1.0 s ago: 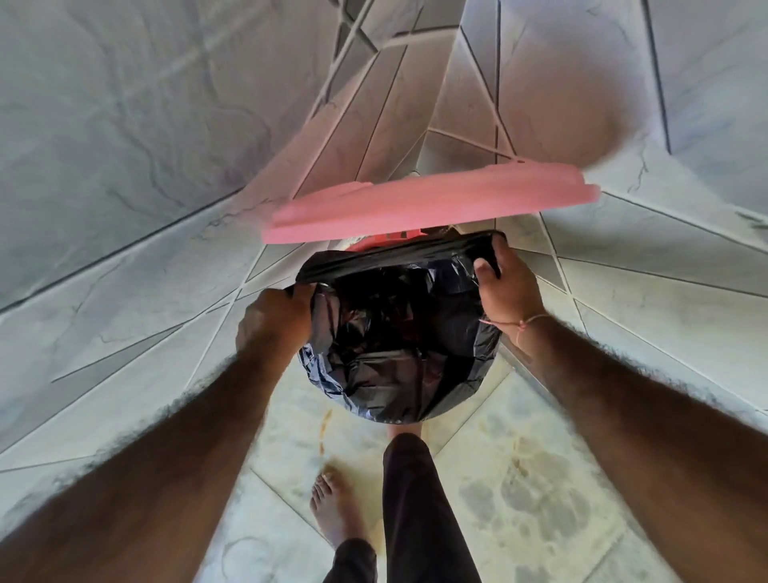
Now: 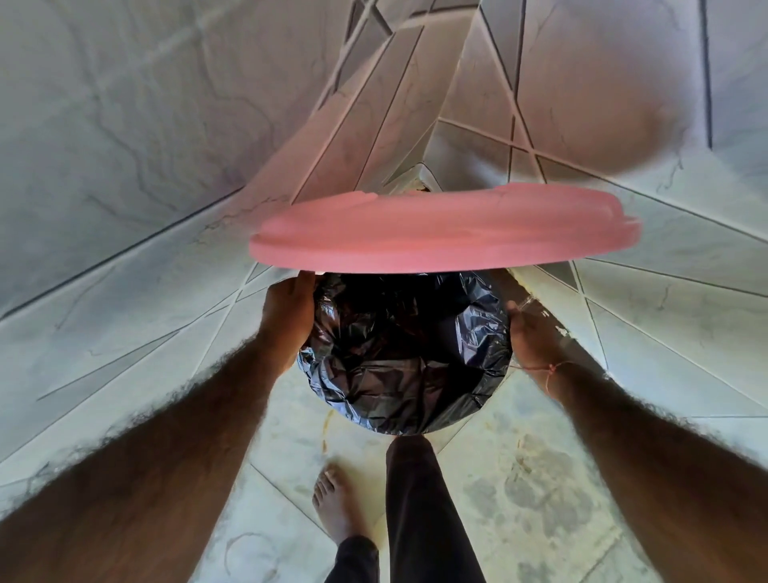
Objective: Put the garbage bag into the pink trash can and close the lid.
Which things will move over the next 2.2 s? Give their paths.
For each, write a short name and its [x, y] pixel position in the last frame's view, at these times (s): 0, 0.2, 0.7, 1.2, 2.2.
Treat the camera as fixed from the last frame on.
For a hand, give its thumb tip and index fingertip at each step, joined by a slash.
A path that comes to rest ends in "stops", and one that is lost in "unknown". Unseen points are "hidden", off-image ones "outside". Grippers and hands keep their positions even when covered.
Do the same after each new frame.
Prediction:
pink trash can lid: [444, 228] [444, 228] [444, 228] [444, 228] [411, 330]
left hand: [310, 264]/[317, 301] [303, 289]/[314, 321] [288, 318]/[301, 336] [264, 330]/[278, 315] [319, 360]/[308, 349]
right hand: [510, 303]/[502, 338] [515, 297]/[487, 320] [526, 322]/[498, 336] [558, 327]/[517, 345] [513, 344]/[504, 345]

